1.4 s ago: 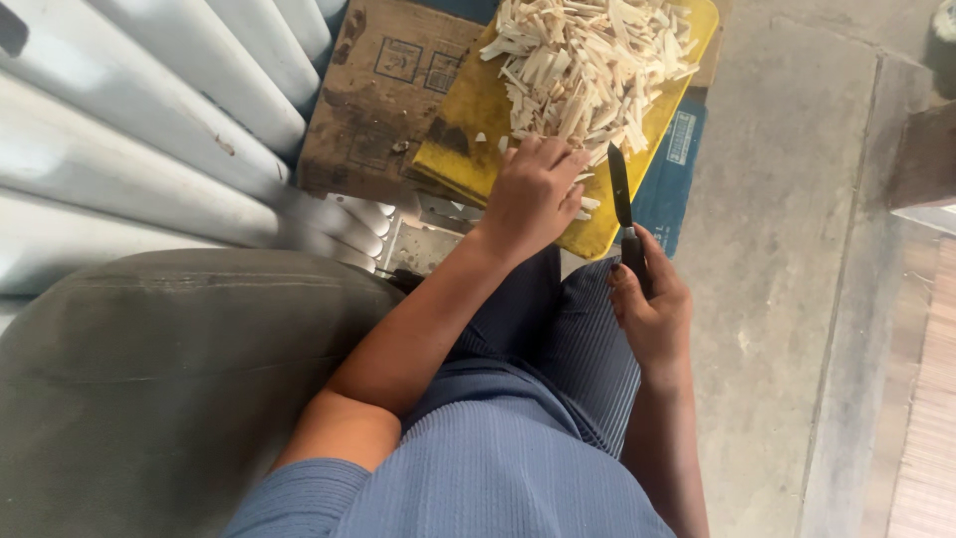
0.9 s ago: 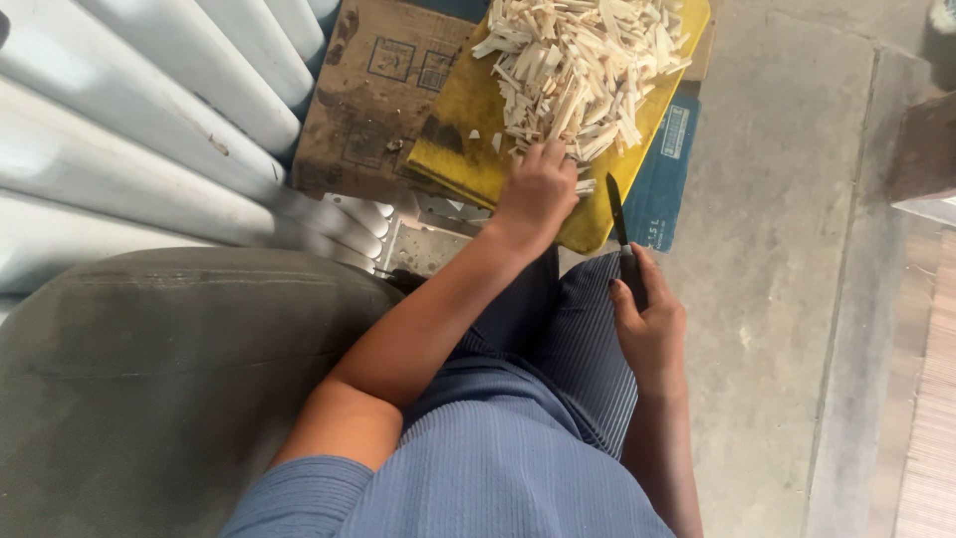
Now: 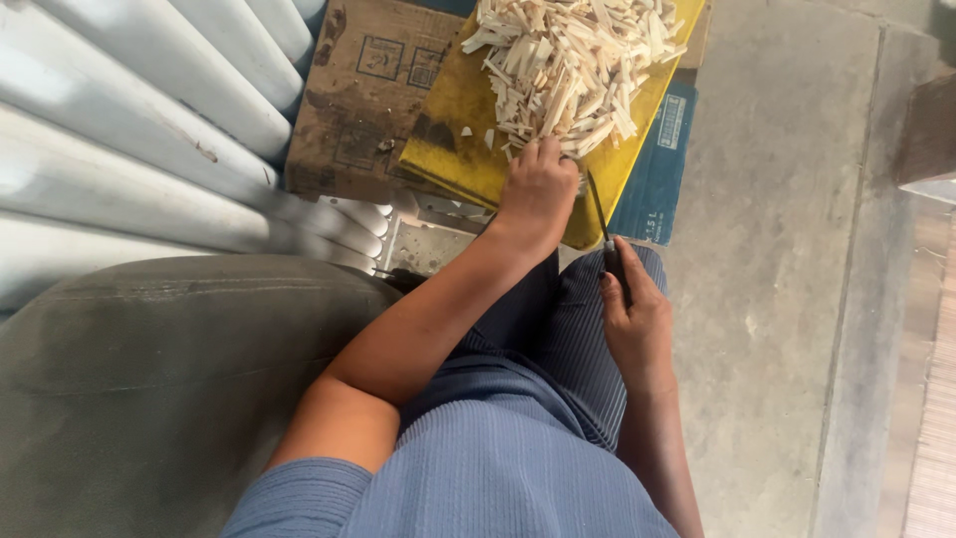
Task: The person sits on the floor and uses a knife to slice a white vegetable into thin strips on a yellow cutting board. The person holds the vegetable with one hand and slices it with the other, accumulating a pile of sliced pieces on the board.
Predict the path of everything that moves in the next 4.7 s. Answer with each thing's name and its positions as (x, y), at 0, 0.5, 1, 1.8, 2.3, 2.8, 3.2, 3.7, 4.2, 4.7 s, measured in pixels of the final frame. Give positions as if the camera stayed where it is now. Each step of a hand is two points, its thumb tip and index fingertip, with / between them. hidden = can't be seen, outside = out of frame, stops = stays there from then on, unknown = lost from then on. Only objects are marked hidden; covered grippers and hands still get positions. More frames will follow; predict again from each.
black-handled knife: (606, 239) (604, 242) (599, 243) (597, 245) (598, 241) (590, 246) (599, 240) (584, 246) (601, 232) (607, 237)
left hand: (560, 182)/(563, 175) (564, 186)/(571, 182) (572, 189)/(578, 190) (573, 195)/(573, 196) (568, 194)/(574, 191) (569, 194)/(571, 192) (561, 199)/(563, 195) (561, 200)/(564, 194) (565, 180)/(580, 169) (577, 189)/(582, 171)
right hand: (609, 275)/(621, 236) (606, 279)/(613, 246) (603, 280)/(608, 240) (599, 285)/(607, 244) (600, 276)/(609, 237) (592, 281)/(600, 244) (602, 282)/(610, 239) (586, 283)/(593, 245) (603, 272)/(607, 229) (611, 279)/(617, 240)

